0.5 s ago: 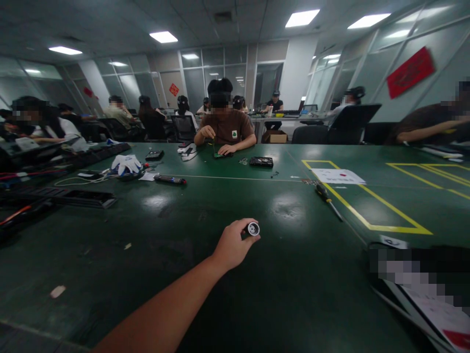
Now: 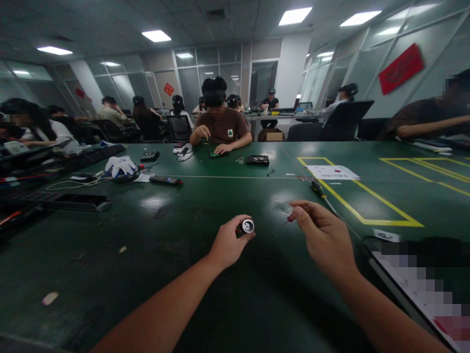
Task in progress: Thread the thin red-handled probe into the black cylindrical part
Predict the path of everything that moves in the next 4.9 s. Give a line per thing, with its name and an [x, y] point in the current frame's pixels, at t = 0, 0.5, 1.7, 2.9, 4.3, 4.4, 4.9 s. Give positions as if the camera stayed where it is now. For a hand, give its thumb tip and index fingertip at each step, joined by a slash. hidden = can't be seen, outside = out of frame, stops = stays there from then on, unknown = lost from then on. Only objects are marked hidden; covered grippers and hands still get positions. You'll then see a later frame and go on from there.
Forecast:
thin red-handled probe: [292, 217] [272, 225] [270, 229] [273, 224] [267, 227] [272, 224] [273, 223]
right hand: [293, 206]/[288, 204] [281, 223]/[276, 219] [280, 228]/[274, 231] [284, 217]/[278, 219] [275, 226]/[270, 222] [285, 215]/[277, 219] [284, 216]/[278, 217]

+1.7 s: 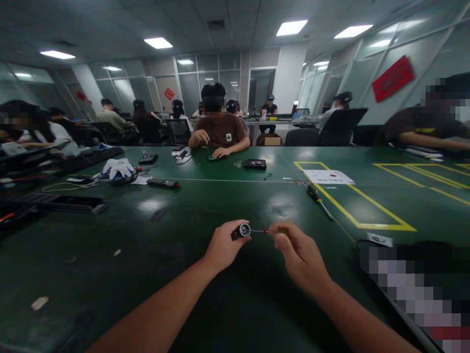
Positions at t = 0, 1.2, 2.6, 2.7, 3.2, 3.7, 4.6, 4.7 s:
thin red-handled probe: [265, 231] [269, 227] [262, 230] [267, 226] [269, 225] [265, 228] [271, 228] [271, 224]
right hand: [275, 230]/[269, 233] [280, 220]/[273, 221] [271, 228]/[265, 225] [280, 217]/[273, 221] [279, 219]/[273, 220] [274, 226]/[269, 223] [282, 213]/[277, 222] [284, 213]/[278, 217]

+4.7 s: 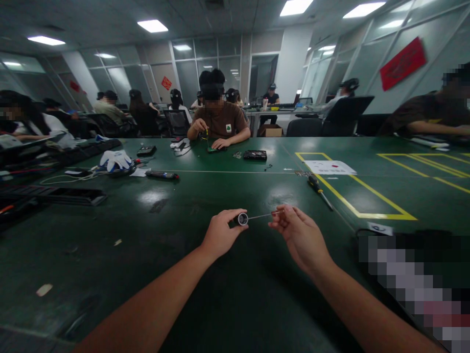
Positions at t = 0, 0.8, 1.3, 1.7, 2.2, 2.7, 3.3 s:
thin red-handled probe: [271, 215] [256, 221] [263, 219] [261, 220] [263, 222] [265, 224] [275, 214]
right hand: [284, 203]/[278, 208] [264, 227]/[257, 222] [272, 215]/[266, 215] [269, 217]/[263, 215] [271, 216]/[265, 217] [271, 217]/[266, 219] [286, 210]/[279, 209]

